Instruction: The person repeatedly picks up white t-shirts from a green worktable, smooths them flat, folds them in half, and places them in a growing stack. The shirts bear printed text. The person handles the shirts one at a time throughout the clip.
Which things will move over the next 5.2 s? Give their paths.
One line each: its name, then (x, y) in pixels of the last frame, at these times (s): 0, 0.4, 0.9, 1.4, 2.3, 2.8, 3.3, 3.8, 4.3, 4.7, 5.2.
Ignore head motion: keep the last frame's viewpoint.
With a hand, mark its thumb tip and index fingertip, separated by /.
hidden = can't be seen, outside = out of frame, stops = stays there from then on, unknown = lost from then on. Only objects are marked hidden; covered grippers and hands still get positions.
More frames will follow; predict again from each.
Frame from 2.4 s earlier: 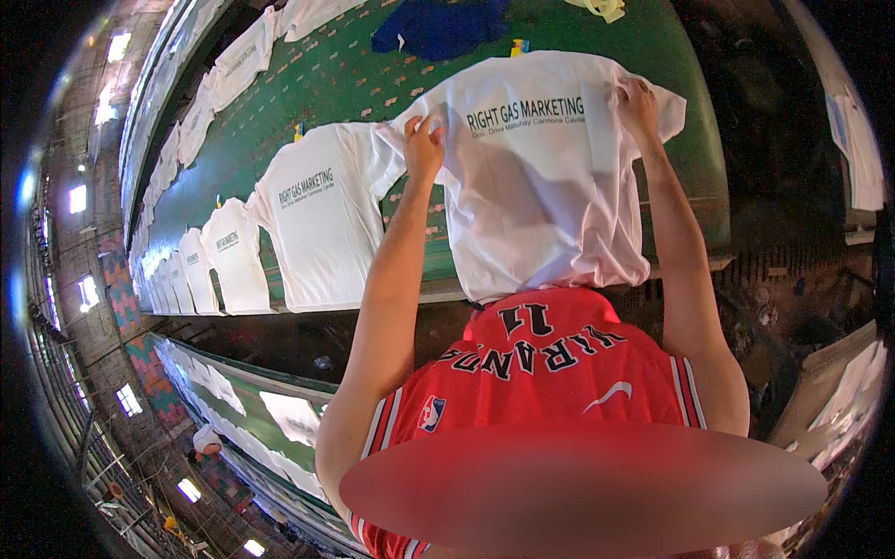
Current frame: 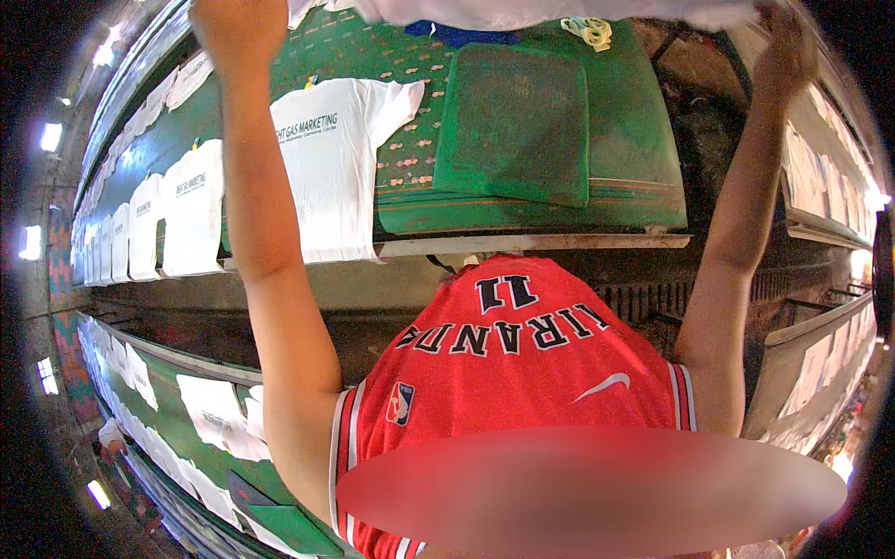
white printed t-shirt: (517, 11) (488, 135) (498, 127) (504, 140) (576, 183) (586, 190) (585, 197) (466, 246) stops
green board: (513, 126) (513, 126) (513, 126) (513, 126) (513, 126) (502, 115) (377, 102) (231, 313) (251, 392) (244, 368) (233, 358)
left hand: outside (331, 194)/(343, 179) (404, 87)/(399, 78) (428, 195)/(421, 200) (487, 221)/(477, 221) (451, 157)/(447, 163) (326, 172)/(334, 167) (270, 335)/(278, 324) (288, 423)/(292, 408) (281, 403)/(275, 377) (280, 349)/(281, 336)

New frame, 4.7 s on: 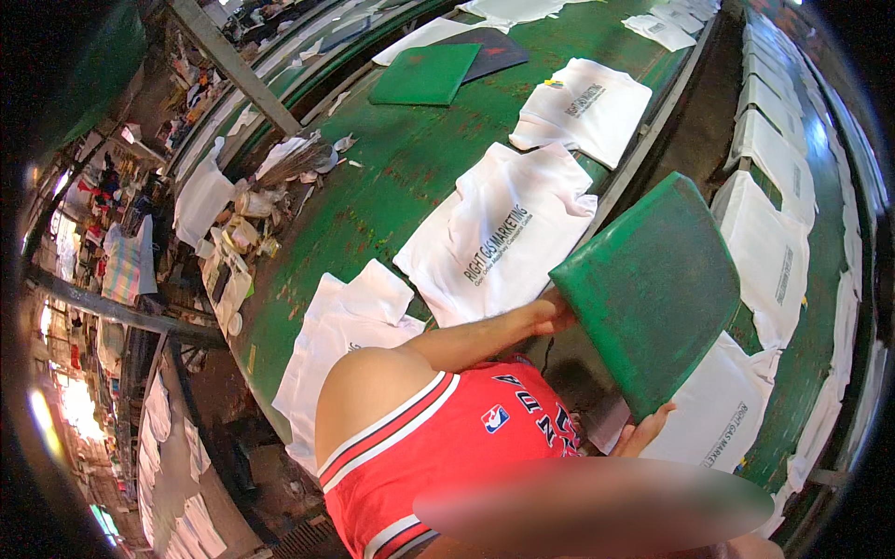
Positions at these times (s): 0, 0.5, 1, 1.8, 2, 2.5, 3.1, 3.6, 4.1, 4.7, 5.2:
green board: (647, 293) (657, 279) (633, 151) (451, 40) (475, 52) stops
white printed t-shirt: (710, 412) (710, 412) (710, 412) (710, 412) (710, 412) (710, 412) (710, 412) (710, 412) (716, 403) (709, 402) (725, 390)
left hand: (580, 284)/(604, 291) (627, 338)/(632, 334) (612, 194)/(614, 195) (450, 74)/(477, 58) (374, 67)/(387, 44) (419, 23)/outside (695, 278)/(693, 289) (672, 340)/(676, 332) (679, 350)/(689, 341) (692, 348)/(693, 340) (713, 347)/(718, 342)
right hand: (677, 404)/(665, 387) (689, 389)/(676, 369) (721, 320)/(701, 298) (671, 277)/(645, 274) (671, 297)/(644, 294) (671, 293)/(644, 285) (679, 405)/(676, 399) (603, 453)/(602, 460) (609, 440)/(606, 451) (619, 457)/(613, 465) (624, 480)/(621, 484)

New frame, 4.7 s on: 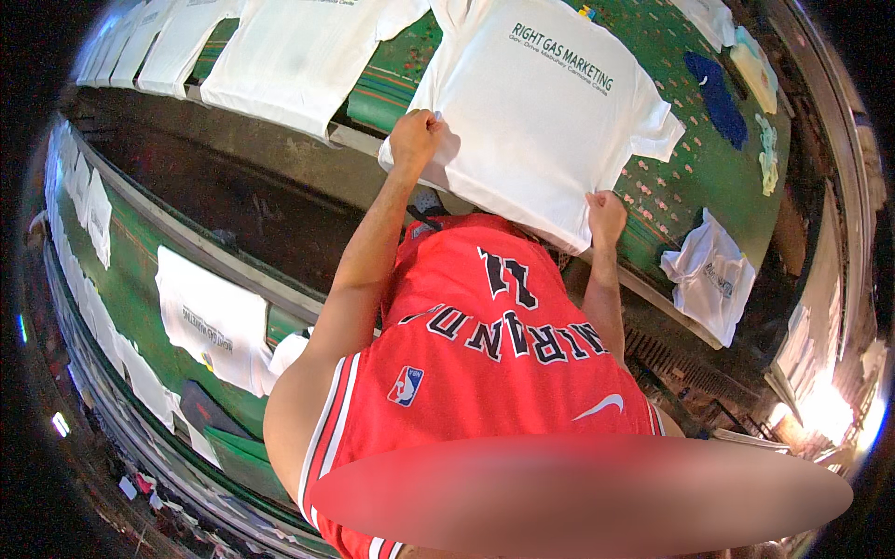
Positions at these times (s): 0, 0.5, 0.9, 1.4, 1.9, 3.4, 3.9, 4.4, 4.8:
white printed t-shirt: (531, 119) (516, 102) (527, 101) (538, 95) (528, 107) outside (511, 71) (514, 113) (512, 116)
left hand: (442, 124)/(432, 123) (445, 113)/(437, 108) (430, 136)/(424, 133) (463, 63)/(467, 52) (490, 3)/outside unknown
right hand: (588, 193)/(597, 198) (622, 202)/(627, 208) (600, 218)/(605, 222) (628, 162)/(628, 160) (631, 85)/(637, 85) unknown

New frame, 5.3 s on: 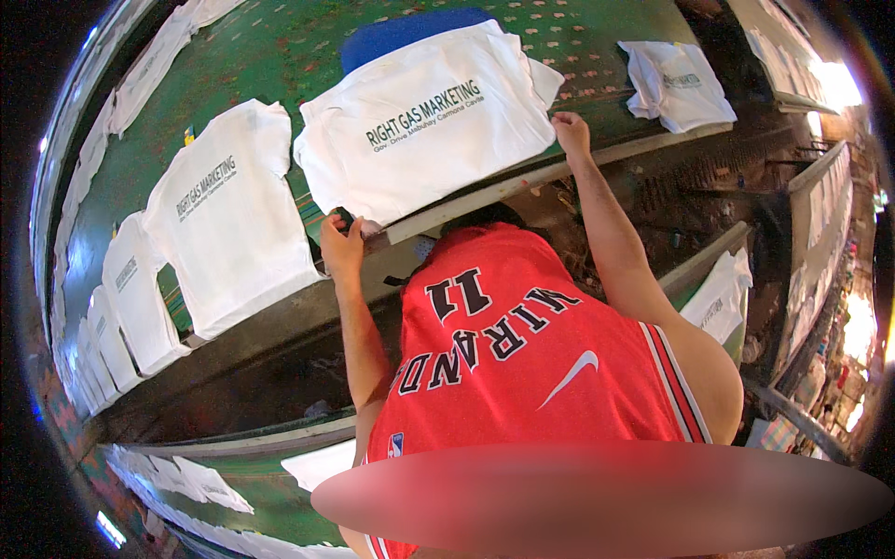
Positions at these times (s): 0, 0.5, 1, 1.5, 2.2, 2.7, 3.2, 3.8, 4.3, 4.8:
blue board: (413, 32) (413, 32) (403, 30) outside outside (274, 41) (208, 94) (204, 359) (275, 525) outside
left hand: (360, 220)/(339, 219) (367, 222)/(340, 221) (366, 230)/(343, 230) (366, 225)/(344, 227) (343, 233)/(329, 242) (285, 311)/(284, 314) (273, 342)/(278, 337) (238, 405)/(236, 379) (287, 519)/(284, 511) (345, 543)/(350, 553)
right hand: (553, 116)/(557, 114) (515, 28)/(515, 30) (473, 6)/(468, 11) outside outside (364, 15)/(352, 17) (287, 54)/(280, 59) (188, 213)/(186, 242) (168, 309)/(175, 324) (187, 308)/(189, 309)

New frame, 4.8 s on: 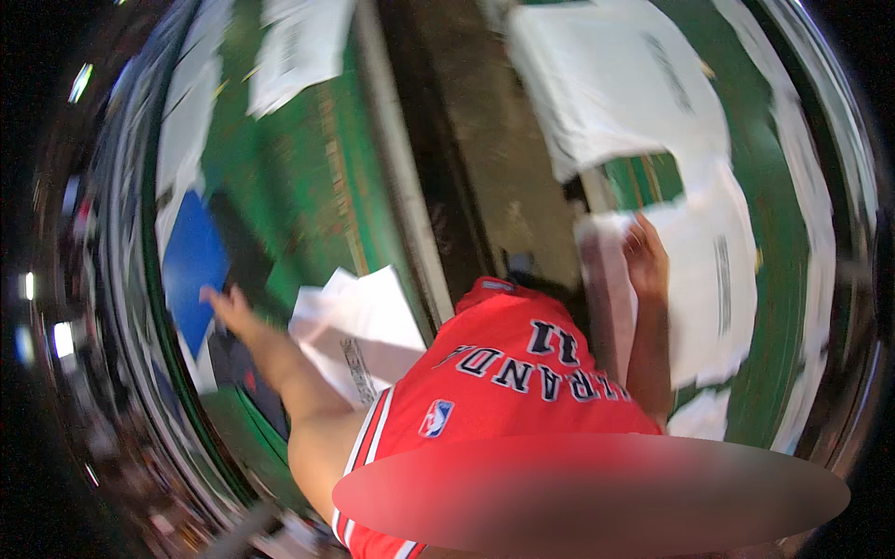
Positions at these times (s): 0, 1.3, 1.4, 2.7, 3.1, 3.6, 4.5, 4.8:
blue board: (194, 268) (219, 271) stops
white printed t-shirt: (678, 286) (693, 308) (695, 307) (697, 310) (682, 299) (601, 244) (626, 232) (642, 228)
left hand: (228, 286)/(211, 286) (619, 258)/(623, 251) (619, 257)/(623, 252) (639, 259)/(648, 255) (601, 233)/(602, 221) (436, 216)/(427, 208) (483, 196)/(476, 186) (514, 185)/(509, 179)
right hand: (650, 229)/(639, 214) (652, 365)/(653, 376) (655, 367)/(656, 378) (651, 379)/(655, 383) (647, 341)/(650, 344) (546, 224)/(545, 216) (569, 236)/(571, 227) (561, 241)/(559, 231)

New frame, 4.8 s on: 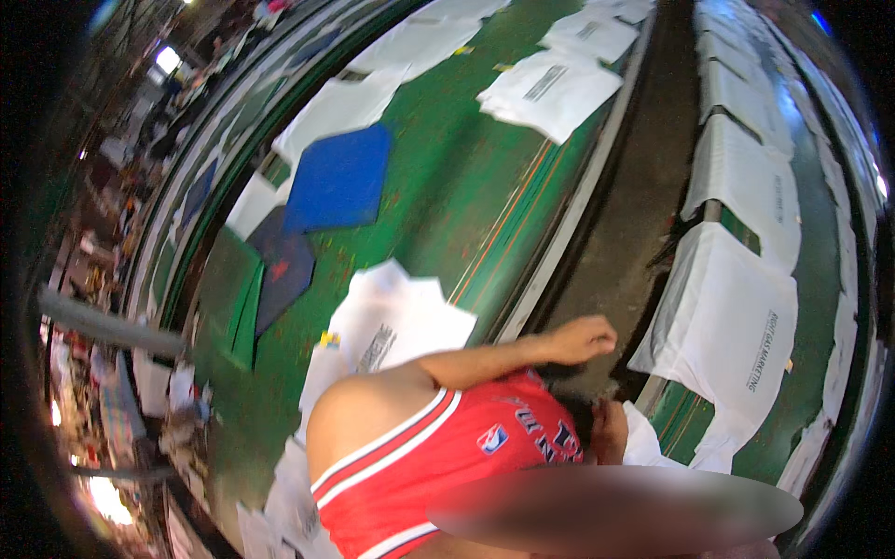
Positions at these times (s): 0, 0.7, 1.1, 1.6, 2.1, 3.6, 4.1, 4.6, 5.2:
white printed t-shirt: (654, 444) (634, 511) (639, 513) (634, 511) (627, 495) hidden (668, 551) (664, 527) (645, 504)
left hand: (610, 347)/(609, 339) (599, 355)/(598, 353) (652, 420)/(652, 417) (716, 457)/(716, 452) (713, 460)/(722, 454) unknown
right hand: (597, 408)/(601, 401) (603, 452)/(612, 446) (606, 540)/(607, 540) outside outside unknown

